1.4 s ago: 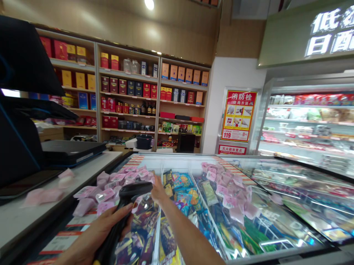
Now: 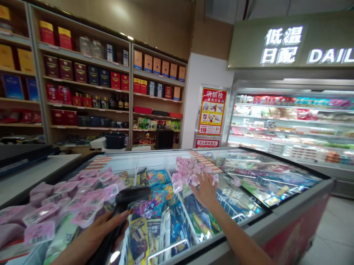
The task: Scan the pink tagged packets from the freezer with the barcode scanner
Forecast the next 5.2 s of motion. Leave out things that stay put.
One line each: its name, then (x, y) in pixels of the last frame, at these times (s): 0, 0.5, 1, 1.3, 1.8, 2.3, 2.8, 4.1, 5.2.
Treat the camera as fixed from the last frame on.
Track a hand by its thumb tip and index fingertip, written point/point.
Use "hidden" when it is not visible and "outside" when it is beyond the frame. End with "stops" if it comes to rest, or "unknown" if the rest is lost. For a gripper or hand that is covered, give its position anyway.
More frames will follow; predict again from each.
black and yellow barcode scanner: (119, 217) (108, 226) (103, 235) (99, 231) (61, 236) (77, 232) (91, 233) (77, 232) (106, 227)
pink tagged packet: hidden hidden (160, 183) (146, 184) (125, 184) (119, 183) (119, 183) hidden hidden
pink tagged packet: hidden hidden hidden hidden hidden (171, 177) (158, 177) (132, 174) (132, 174)
left hand: (131, 210)/(125, 221) (122, 213)/(116, 228) (119, 219)/(113, 231) (116, 215)/(109, 230) (84, 215)/(78, 236) (96, 215)/(89, 234) (110, 213)/(102, 231) (98, 214)/(92, 235) (122, 211)/(118, 222)
right hand: (191, 185)/(196, 175) (176, 186)/(184, 174) (170, 180)/(169, 181) (158, 181)/(156, 182) (140, 182)/(137, 182) (151, 178)/(149, 172) (163, 175)/(163, 176) (141, 180)/(138, 178) (156, 186)/(158, 171)

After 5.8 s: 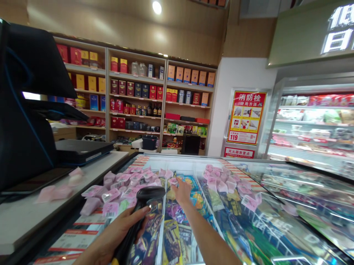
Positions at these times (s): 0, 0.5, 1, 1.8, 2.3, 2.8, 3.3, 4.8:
black and yellow barcode scanner: (138, 215) (152, 215) (161, 218) (155, 221) (142, 220) (146, 217) (161, 214) (160, 203)
pink tagged packet: hidden hidden (212, 183) (190, 184) (179, 185) (174, 182) (174, 182) hidden
pink tagged packet: hidden hidden hidden hidden hidden hidden (209, 175) (178, 177)
left hand: (150, 206)/(145, 222) (163, 207)/(158, 221) (172, 207)/(167, 216) (168, 207)/(162, 219) (155, 207)/(150, 221) (159, 206)/(153, 220) (172, 204)/(166, 217) (172, 195)/(168, 207)
right hand: (173, 186)/(176, 178) (192, 186)/(193, 175) (215, 188)/(212, 185) (193, 182)/(188, 183) (182, 180)/(178, 185) (188, 179)/(186, 180) (211, 181)/(209, 180) (185, 178)/(183, 179)

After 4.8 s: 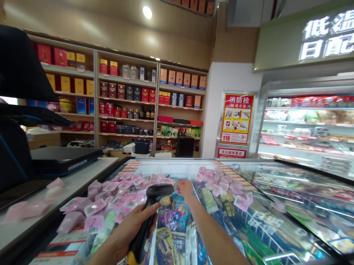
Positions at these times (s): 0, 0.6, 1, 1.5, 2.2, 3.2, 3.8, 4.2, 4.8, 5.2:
black and yellow barcode scanner: (148, 213) (157, 222) (154, 228) (145, 229) (131, 227) (150, 227) (141, 233) (134, 232) (130, 227) (145, 218)
pink tagged packet: hidden (214, 189) (201, 189) (184, 191) hidden hidden hidden hidden hidden hidden
pink tagged packet: hidden hidden hidden hidden hidden (201, 186) (183, 187) hidden hidden hidden
left hand: (161, 203)/(157, 216) (171, 211)/(167, 226) (165, 217)/(162, 226) (158, 216)/(154, 229) (142, 216)/(138, 232) (164, 214)/(159, 228) (155, 217)/(150, 233) (150, 217)/(146, 233) (142, 217)/(138, 235) (156, 209)/(151, 224)
right hand: (177, 183)/(176, 183) (214, 193)/(213, 190) (201, 193)/(202, 184) (183, 195)/(185, 183) unknown

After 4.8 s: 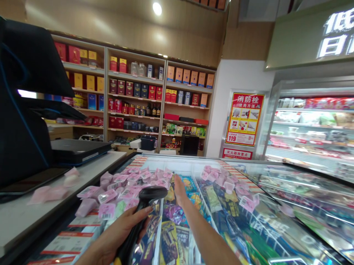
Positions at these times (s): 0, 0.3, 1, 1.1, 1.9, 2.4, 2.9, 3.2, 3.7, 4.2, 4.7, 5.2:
black and yellow barcode scanner: (141, 215) (154, 208) (157, 208) (155, 211) (146, 215) (157, 213) (154, 216) (150, 217) (151, 219) (150, 216) (153, 211) (170, 212)
pink tagged packet: hidden (204, 174) (192, 179) (190, 182) (180, 181) (174, 181) (174, 181) (174, 181) hidden hidden hidden hidden
pink tagged packet: hidden hidden hidden hidden hidden (208, 174) (205, 178) (189, 183) (183, 185) (184, 186) (178, 185) hidden
left hand: (152, 207)/(147, 223) (164, 201)/(160, 215) (168, 201)/(163, 213) (167, 202)/(162, 216) (160, 205)/(155, 219) (168, 203)/(164, 215) (165, 203)/(162, 211) (164, 205)/(158, 216) (165, 206)/(159, 219) (165, 204)/(160, 219) (166, 203)/(162, 218) (180, 203)/(176, 216)

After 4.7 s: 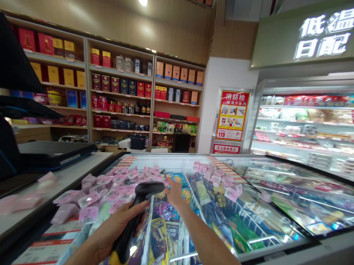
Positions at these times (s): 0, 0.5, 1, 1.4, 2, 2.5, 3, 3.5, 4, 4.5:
black and yellow barcode scanner: (137, 211) (154, 209) (155, 212) (149, 216) (152, 210) (159, 202) (171, 215) (169, 211) (153, 211) (131, 211)
pink tagged packet: hidden (210, 175) (203, 180) (181, 184) (179, 184) (178, 178) (177, 179) (177, 179) hidden hidden
pink tagged packet: (231, 194) (231, 194) (231, 194) (231, 194) (231, 194) (231, 194) (230, 192) (202, 184) (183, 183) (161, 180)
left hand: (149, 201)/(146, 216) (165, 200)/(161, 213) (167, 201)/(162, 213) (161, 204)/(158, 215) (163, 197)/(160, 212) (170, 191)/(167, 203) (182, 204)/(177, 214) (180, 202)/(176, 213) (164, 199)/(161, 211) (145, 200)/(144, 211)
right hand: (167, 188)/(166, 177) (210, 180)/(212, 172) (203, 184)/(203, 180) (184, 187)/(184, 178) (181, 186)/(182, 177) (178, 184)/(179, 173) (230, 194)/(229, 186) (203, 185)/(204, 186) (184, 183)/(185, 183) (165, 177)/(166, 174)

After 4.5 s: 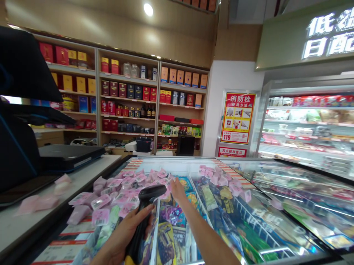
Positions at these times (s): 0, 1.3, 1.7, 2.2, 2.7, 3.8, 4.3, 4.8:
black and yellow barcode scanner: (142, 214) (162, 205) (170, 203) (166, 208) (145, 208) hidden hidden (168, 194)
pink tagged packet: hidden hidden (208, 177) (194, 183) (177, 185) hidden hidden hidden
heap of pink tagged packets: (223, 180) (223, 180) (223, 180) (223, 180) (223, 180) (224, 177) (216, 184) (213, 184)
left hand: (154, 204)/(153, 214) (170, 198)/(169, 208) (180, 195)/(177, 205) (177, 198)/(174, 208) (158, 198)/(156, 206) unknown
right hand: (172, 181)/(172, 177) (212, 179)/(213, 171) (207, 180)/(207, 176) (199, 181)/(197, 182) (181, 182)/(180, 178) (199, 167)/(200, 167) (207, 169)/(208, 172) (199, 175)/(200, 174)

